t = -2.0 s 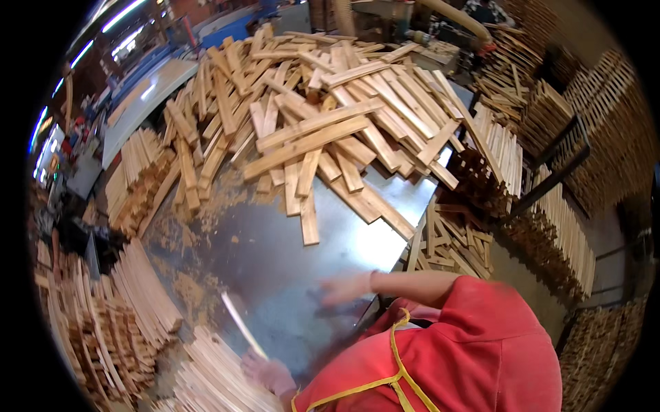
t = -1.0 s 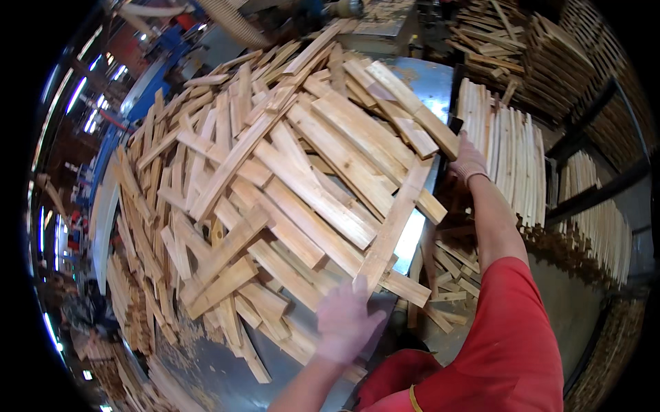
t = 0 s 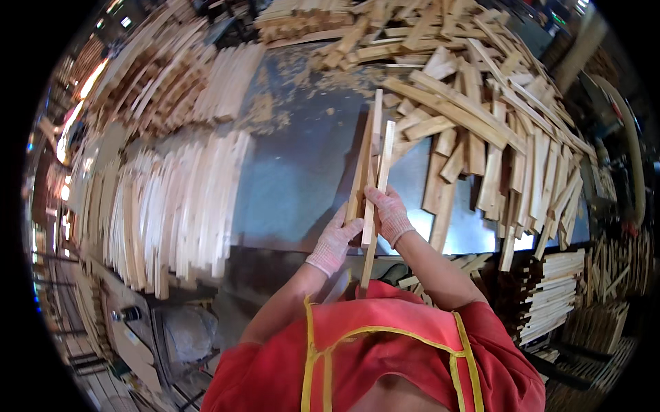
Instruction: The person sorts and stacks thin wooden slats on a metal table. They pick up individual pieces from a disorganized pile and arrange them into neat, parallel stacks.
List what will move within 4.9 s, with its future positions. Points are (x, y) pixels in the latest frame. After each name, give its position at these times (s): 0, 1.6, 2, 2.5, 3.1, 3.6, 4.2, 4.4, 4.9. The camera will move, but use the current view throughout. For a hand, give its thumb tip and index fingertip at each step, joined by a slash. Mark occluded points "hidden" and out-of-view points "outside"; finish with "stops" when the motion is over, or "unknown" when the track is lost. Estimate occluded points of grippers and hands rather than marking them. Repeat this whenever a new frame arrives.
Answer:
pair of long wooden slats: (377, 191) (180, 191) hidden hidden hidden hidden hidden hidden hidden
flat wooden slat: (360, 170) (215, 206) (189, 245) hidden hidden hidden hidden hidden hidden
pale wooden slat: (532, 115) (532, 115) (532, 115) (532, 115) (441, 71) (316, 126) (248, 180) (247, 200) (247, 200)
pair of flat wooden slats: (456, 108) (456, 108) (456, 108) (456, 108) (429, 113) (345, 144) (343, 154) (343, 149) (334, 140)
yellowish wooden slat: hidden hidden hidden hidden hidden (446, 120) (446, 120) (440, 124) (431, 133)
left hand: (362, 223)/(359, 205) (240, 235)/(255, 242) (197, 243)/(198, 237) (187, 228)/(175, 211) (306, 252)/(300, 226) (326, 197)/(310, 173) (261, 213)/(247, 188) (334, 214)/(322, 185) (324, 190)/(305, 167)
right hand: (367, 191)/(367, 183) (234, 204)/(234, 210) (220, 237)/(205, 211) (344, 199)/(353, 173) (464, 113)/(481, 103) (332, 204)/(354, 175) (388, 179)/(389, 174) (446, 127)/(461, 132) (457, 119)/(452, 120)

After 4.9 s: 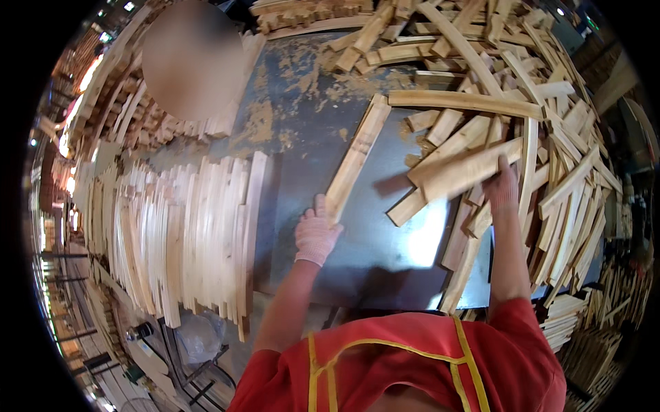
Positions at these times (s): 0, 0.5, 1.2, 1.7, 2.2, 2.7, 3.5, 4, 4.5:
pair of flat wooden slats: (353, 165) (288, 229) (258, 239) hidden hidden hidden hidden hidden hidden
yellowish wooden slat: (469, 170) (310, 224) (266, 237) hidden hidden hidden hidden hidden hidden
tan wooden slat: (464, 102) (464, 102) (464, 102) (423, 131) (405, 146) (326, 190) hidden hidden hidden
knotted wooden slat: hidden hidden (489, 104) (489, 104) (426, 116) (337, 204) hidden hidden hidden
narrow pale wooden slat: hidden hidden hidden (566, 186) (566, 186) (566, 186) (565, 181) (293, 238) (172, 266)
left hand: (338, 228)/(317, 198) (286, 293)/(274, 270) (185, 277)/(172, 268) (266, 257)/(248, 233) (259, 263)/(248, 238) (269, 256)/(252, 232) (270, 264)/(260, 238) (292, 267)/(290, 245) (188, 261)/(170, 248)
right hand: (502, 157)/(495, 153) (314, 206)/(308, 206) (306, 232)/(307, 235) (452, 135)/(461, 121) (431, 128)/(426, 102) (316, 216)/(331, 193) (529, 218)/(550, 215) (402, 268)/(381, 248) (405, 245)/(414, 210)

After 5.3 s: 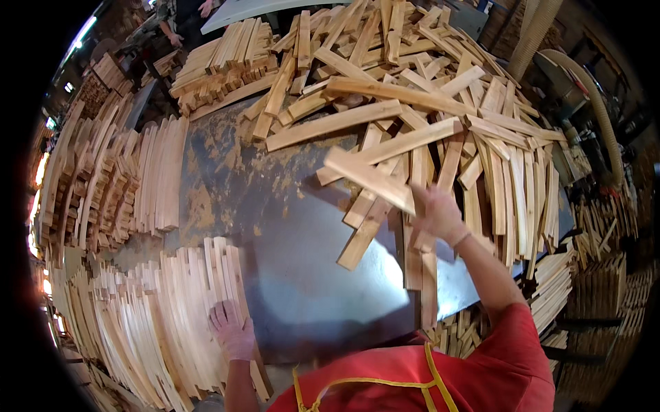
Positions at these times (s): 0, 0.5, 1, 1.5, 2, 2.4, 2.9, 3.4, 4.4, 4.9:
broad pale wooden slat: (373, 181) (349, 94) hidden hidden hidden hidden hidden hidden hidden hidden
orange-brown wooden slat: (397, 94) (335, 121) (334, 206) (247, 309) hidden hidden hidden hidden hidden hidden
long tan wooden slat: (332, 124) (325, 139) (302, 188) (317, 199) (317, 199) (305, 199) (276, 286) (254, 296) hidden hidden
long pale wooden slat: hidden hidden (354, 263) (354, 259) (369, 157) (323, 191) (289, 284) (267, 296) hidden hidden
golden wooden slat: hidden hidden hidden hidden (355, 157) (355, 157) (355, 157) (355, 157) (364, 162) (293, 307)
light wooden slat: hidden hidden hidden hidden hidden hidden hidden (407, 132) (347, 154) (273, 286)
left hand: (249, 321)/(225, 302) (249, 325)/(228, 304) (250, 318)/(231, 301) (265, 316)/(243, 294) (262, 322)/(243, 301) (263, 322)/(244, 300) (267, 310)/(243, 291) (274, 314)/(251, 293) (271, 316)/(250, 294) (291, 303)/(265, 278)
right hand: (415, 219)/(414, 184) (385, 131)/(384, 99) (347, 250)/(359, 212) (323, 303)/(327, 277) (401, 173)/(392, 149) (336, 205)/(334, 175) (282, 313)/(298, 273) (398, 153)/(393, 125) (382, 182)/(373, 152) (295, 337)/(297, 319)

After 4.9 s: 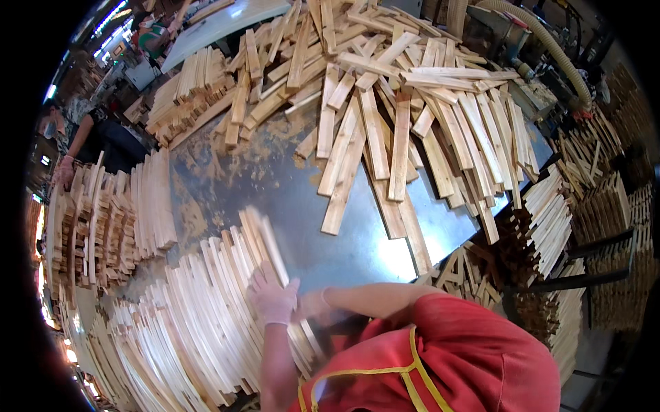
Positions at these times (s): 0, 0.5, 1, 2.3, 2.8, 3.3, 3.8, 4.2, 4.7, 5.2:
reddish wooden slat: (400, 144) (398, 144) (353, 126) (285, 269) hidden hidden hidden hidden hidden hidden
pair of light wooden slats: (342, 165) (342, 165) (342, 165) (333, 155) (300, 277) (300, 275) hidden hidden hidden hidden
pair of tan wooden slats: (400, 216) (400, 216) (400, 216) (400, 216) (400, 216) (392, 197) (398, 207) (374, 254) (330, 274) hidden
thin wooden slat: hidden hidden hidden hidden hidden hidden hidden hidden (282, 304) (264, 311)
left hand: (289, 286)/(260, 268) (290, 295)/(260, 278) (290, 296)/(264, 277) (303, 288)/(280, 272) (305, 282)/(279, 266) (322, 292)/(295, 272) (323, 289)/(297, 271) (336, 365)/(312, 357) (312, 353)/(318, 345) (294, 372)/(301, 366)
right hand: (299, 317)/(299, 301) (389, 154)/(403, 134) (366, 165)/(374, 137) (329, 155)/(330, 153) (327, 318)/(315, 286) (378, 196)/(383, 172) (403, 231)/(409, 202) (384, 274)/(380, 242) (344, 279)/(341, 258) (281, 309)/(282, 298)

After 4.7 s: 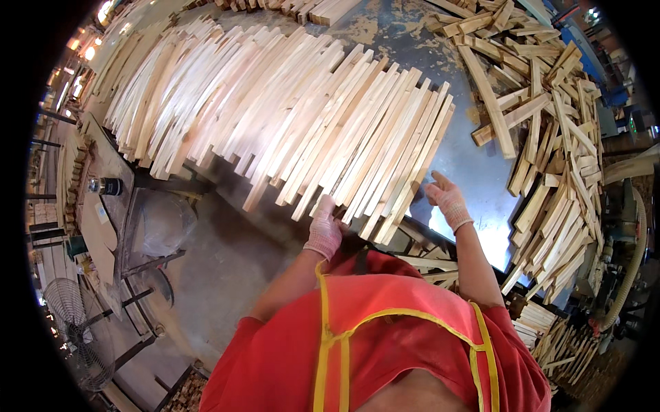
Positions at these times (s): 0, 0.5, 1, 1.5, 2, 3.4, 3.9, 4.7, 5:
thin wooden slat: (361, 144) (366, 126) (494, 81) hidden hidden hidden hidden hidden hidden
long narrow wooden slat: hidden hidden (387, 137) (390, 149) (465, 141) hidden hidden hidden hidden
pale wooden slat: hidden hidden hidden hidden (381, 146) (265, 89) hidden hidden hidden
thin pale wooden slat: hidden hidden hidden hidden hidden hidden hidden (331, 92) (345, 102)
left hand: (330, 201)/(337, 202) (326, 189)/(329, 195) (339, 245)/(334, 242) (362, 218)/(359, 218) (336, 203)/(347, 209) (252, 120)/(249, 91) (271, 132)/(262, 105) (330, 122)/(320, 102) (327, 130)/(321, 105)
right hand: (427, 183)/(433, 172) (387, 139)/(383, 137) (504, 93)/(488, 86) (415, 148)/(408, 147) (453, 166)/(453, 148) (365, 114)/(376, 78) (374, 64)/(372, 49) (363, 82)/(362, 59) (378, 68)/(382, 54)

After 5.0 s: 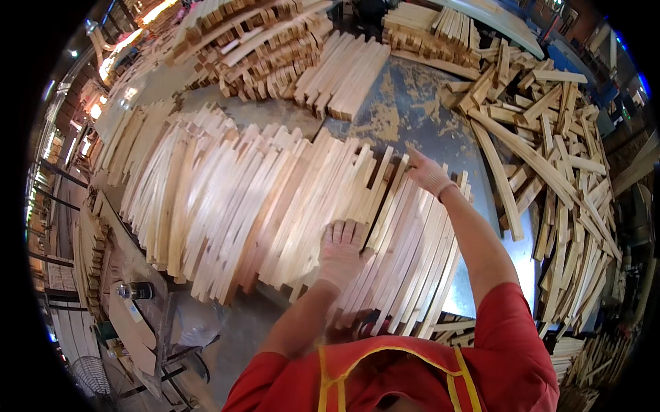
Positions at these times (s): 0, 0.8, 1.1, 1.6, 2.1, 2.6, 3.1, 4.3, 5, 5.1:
thin pale wooden slat: (382, 216) (345, 155) hidden hidden hidden hidden hidden hidden hidden hidden
bundle of parallel wooden slats: (404, 247) (404, 247) (393, 249) (406, 247) (432, 244) (434, 257) (516, 196) (402, 261) (403, 273) (403, 273)
yellowish flat wooden slat: hidden hidden hidden hidden hidden hidden hidden (435, 269) (445, 242) (458, 236)
left hand: (370, 250)/(360, 224) (346, 193)/(340, 188) (255, 234)/(245, 211) (287, 318)/(293, 319) (383, 263)/(354, 259) (407, 256)/(383, 241) (425, 237)/(400, 183) (407, 290)/(398, 270) (421, 283)/(406, 261) (359, 306)/(341, 287)
right hand: (408, 171)/(408, 152) (468, 240)/(478, 225) (434, 261)/(445, 252) (434, 261)/(445, 242) (462, 229)/(466, 216) (464, 255)/(463, 243) (522, 239)/(525, 222) (434, 182)/(431, 164) (426, 302)/(421, 291) (439, 301)/(438, 292)

